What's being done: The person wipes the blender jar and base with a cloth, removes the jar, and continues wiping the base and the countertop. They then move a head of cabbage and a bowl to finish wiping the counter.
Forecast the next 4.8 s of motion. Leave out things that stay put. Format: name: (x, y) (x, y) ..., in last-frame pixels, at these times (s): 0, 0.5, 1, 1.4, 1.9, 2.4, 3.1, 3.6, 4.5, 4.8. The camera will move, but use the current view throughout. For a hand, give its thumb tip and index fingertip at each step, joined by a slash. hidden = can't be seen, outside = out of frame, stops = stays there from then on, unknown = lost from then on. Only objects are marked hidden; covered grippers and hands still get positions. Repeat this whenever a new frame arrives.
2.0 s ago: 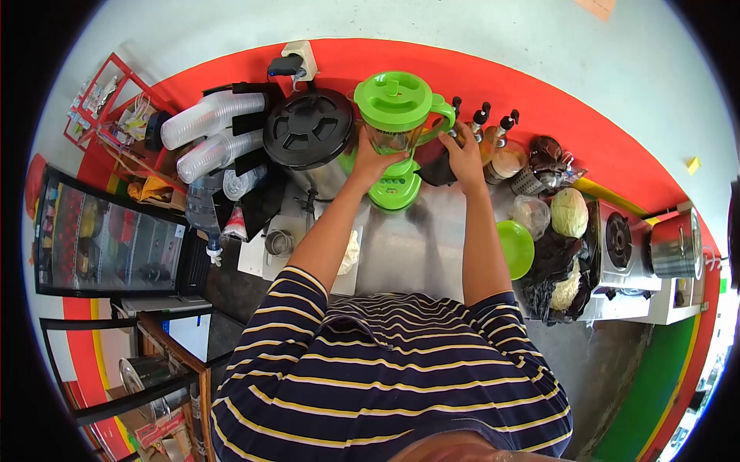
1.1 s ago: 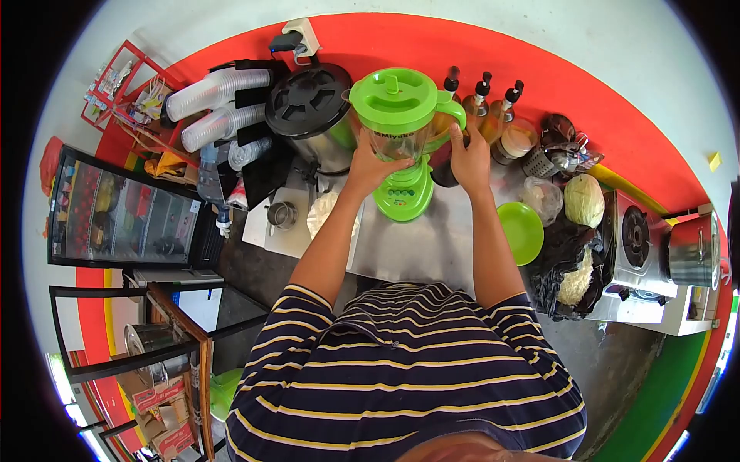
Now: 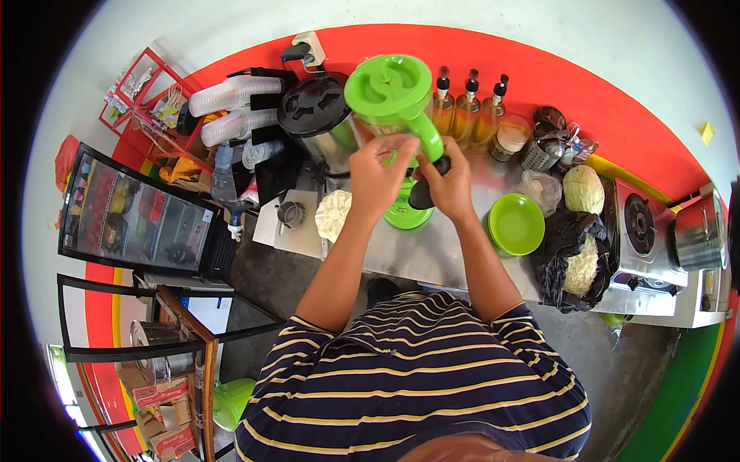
clear blender jar with green lid: (393, 111) (386, 122) (402, 111) (400, 108) (391, 112) (405, 119) (407, 124) (389, 107) (412, 122) (420, 122)
maroon and dark gray cloth: (424, 188) (414, 198) (443, 123) (428, 156) (432, 111) (417, 191) (457, 152) (437, 97) (452, 115) (447, 139)
left hand: (411, 141)/(400, 135) (363, 128)/(370, 144) (385, 128)/(391, 144) (378, 125)/(386, 138) (372, 132)/(376, 152) (388, 139)/(395, 143) (383, 148)/(390, 152) (387, 145)/(390, 154) (414, 156)/(416, 165) (407, 141)/(412, 154)
right hand: (419, 157)/(424, 148) (407, 175)/(413, 155) (392, 162)/(399, 125) (445, 104)/(429, 94) (420, 109)/(435, 85) (443, 139)/(436, 130) (443, 75)/(427, 70) (394, 132)/(400, 112) (425, 152)/(428, 127) (464, 111)/(462, 83)

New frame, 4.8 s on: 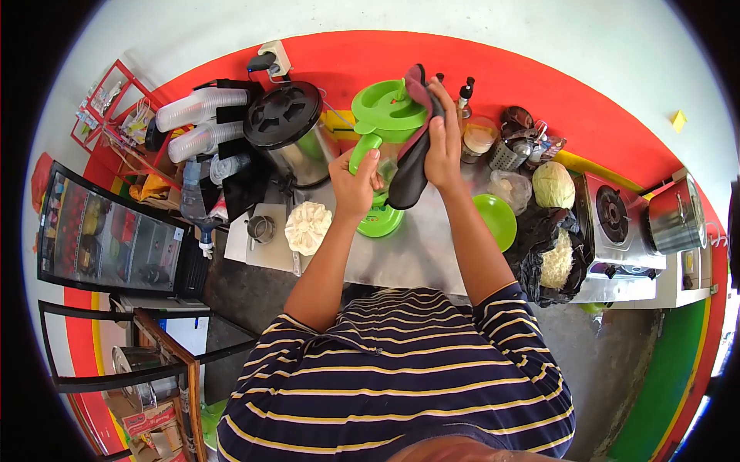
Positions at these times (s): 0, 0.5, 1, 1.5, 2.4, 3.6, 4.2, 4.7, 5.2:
clear blender jar with green lid: (386, 129) (376, 142) (366, 147) (332, 146) (307, 130) (308, 120) (336, 127) stops
maroon and dark gray cloth: (414, 144) (433, 160) (429, 151) (367, 141) (350, 117) (398, 156) (388, 162) (379, 193) (395, 156)
left hand: (374, 149)/(379, 162) (338, 162)/(340, 179) (341, 169)/(344, 178) (333, 166)/(338, 171) (322, 161)/(326, 163) (309, 140)/(314, 159) (349, 150)/(351, 169) (341, 161)/(353, 179) (338, 154)/(349, 175)
right hand: (431, 116)/(428, 88) (419, 113)/(396, 103) (389, 112)/(391, 110) (329, 114)/(349, 110) (339, 119)/(356, 110) (409, 96)/(389, 105) (383, 154)/(388, 148) (410, 157)/(399, 151) (411, 132)/(402, 126)

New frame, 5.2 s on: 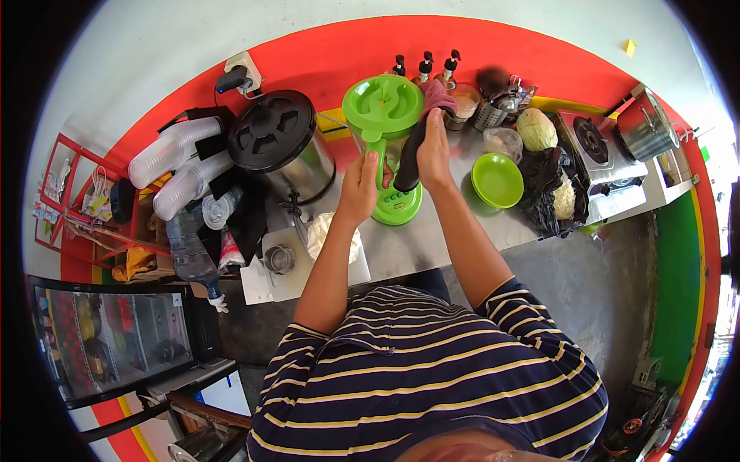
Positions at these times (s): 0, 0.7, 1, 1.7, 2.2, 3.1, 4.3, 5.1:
clear blender jar with green lid: (383, 124) (375, 118) (366, 120) (357, 114) stops
maroon and dark gray cloth: (419, 139) (428, 115) (390, 178) (378, 202) (365, 153) (371, 155) (370, 151) (365, 163)
left hand: (371, 150)/(383, 169) (369, 149)/(383, 166) (374, 151)/(384, 157) (387, 214)/(370, 188) (350, 156)/(334, 156) (364, 171)/(369, 170) (372, 145)/(374, 150) (368, 185)/(362, 173)
right hand: (434, 111)/(414, 108) (416, 118)/(398, 120) (401, 152)/(387, 159) (394, 170)/(380, 176) (376, 143)/(389, 139) (376, 166)/(380, 155) (397, 161)/(393, 149) (390, 140)/(396, 137)

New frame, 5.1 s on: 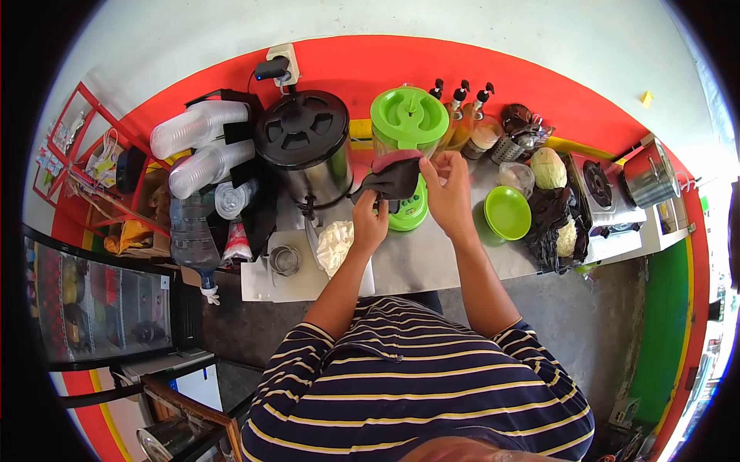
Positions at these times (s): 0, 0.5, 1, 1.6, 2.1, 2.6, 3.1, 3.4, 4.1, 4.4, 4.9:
clear blender jar with green lid: (408, 131) (412, 129) (428, 125) (418, 149) (428, 151) (423, 152) (491, 154) (490, 167) (480, 175) stops
maroon and dark gray cloth: (393, 178) (380, 157) (395, 138) (378, 171) (384, 161) (392, 210) (387, 203) (394, 207) (392, 226) (387, 245) (429, 266)
left hand: (389, 200)/(385, 188) (368, 148)/(363, 120) (395, 128)/(395, 110) (386, 140)/(387, 130) (383, 141)/(402, 115) (405, 184)/(408, 175) (401, 178)/(401, 175) (410, 189)/(406, 182) (410, 215)/(404, 206) (406, 246)/(401, 226) (443, 272)/(453, 261)
right hand: (425, 160)/(429, 158) (418, 168)/(405, 173) (421, 152)/(405, 168) (450, 155)/(434, 185) (468, 158)/(454, 184) (447, 172)/(431, 201) (518, 177)/(496, 195) (509, 187)/(489, 202) (494, 196)/(479, 202) (486, 221)/(479, 224) (465, 244)/(455, 247)

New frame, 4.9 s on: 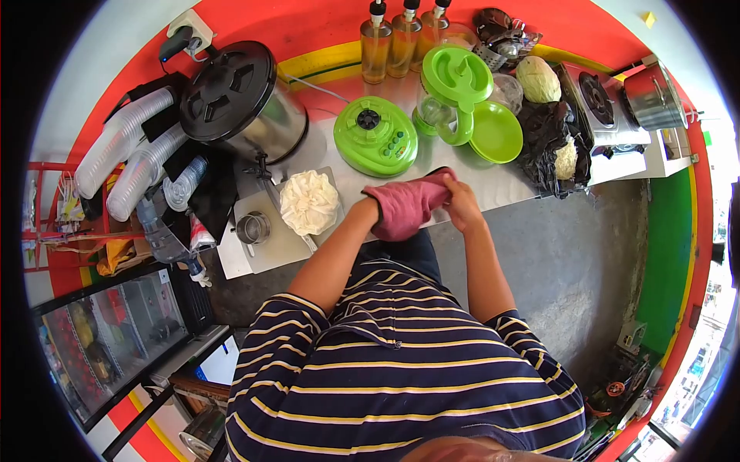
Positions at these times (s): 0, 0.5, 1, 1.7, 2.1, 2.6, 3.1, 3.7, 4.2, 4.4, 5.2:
maroon and dark gray cloth: (407, 204) (409, 153) (399, 139) (402, 139) (405, 137) (403, 137) (402, 135) (401, 133) (403, 127) (400, 128) (406, 158)
left hand: (422, 212)/(433, 197) (372, 145)/(361, 95) (377, 150)/(365, 99) (375, 154)/(351, 103) (376, 153)/(352, 105) (375, 152)/(351, 106) (375, 152)/(350, 107) (376, 152)/(349, 107) (375, 152)/(349, 107) (375, 153)/(349, 107) (375, 151)/(358, 113)
right hand: (446, 174)/(435, 177) (408, 156)/(402, 157) (390, 155)/(396, 155) (397, 143)/(402, 141) (394, 155)/(399, 149) (393, 154)/(399, 151) (392, 152)/(400, 141) (389, 148)/(398, 146) (398, 135)/(402, 129) (392, 143)/(398, 137) (394, 176)/(402, 160)

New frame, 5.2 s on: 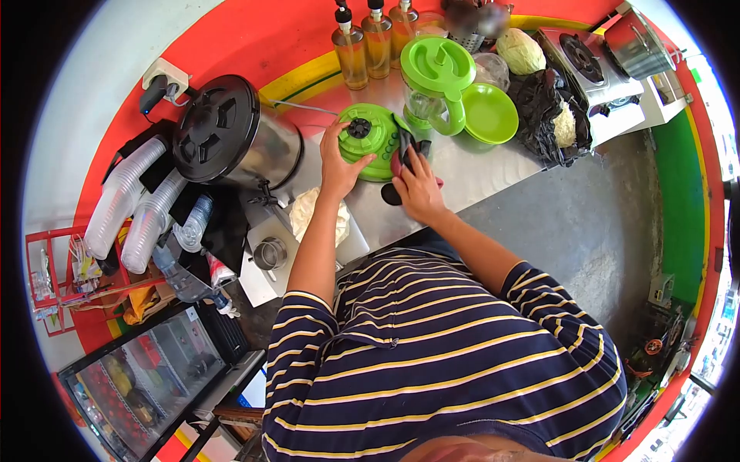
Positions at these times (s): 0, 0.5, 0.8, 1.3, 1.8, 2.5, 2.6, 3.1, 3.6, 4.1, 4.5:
maroon and dark gray cloth: (405, 157) (390, 124) (378, 132) (378, 137) (385, 124) (389, 174) (386, 175) (390, 174) (400, 175) (397, 173) (396, 163)
left hand: (373, 157)/(348, 123) (373, 157)/(348, 123) (373, 156)/(346, 123) (372, 157)/(345, 124) (371, 158)/(345, 123) (363, 162)/(345, 125) (362, 162)/(345, 125) (362, 162)/(343, 126) (382, 154)/(330, 132) stops
right hand: (397, 177)/(402, 160) (386, 140)/(388, 127) (381, 153)/(381, 141) (376, 163)/(377, 149) (381, 138)/(382, 128) (376, 151)/(382, 148) (368, 151)/(379, 148) (379, 143)/(388, 140) (378, 139)/(370, 119) (373, 136)/(373, 131) (370, 121)/(376, 119)

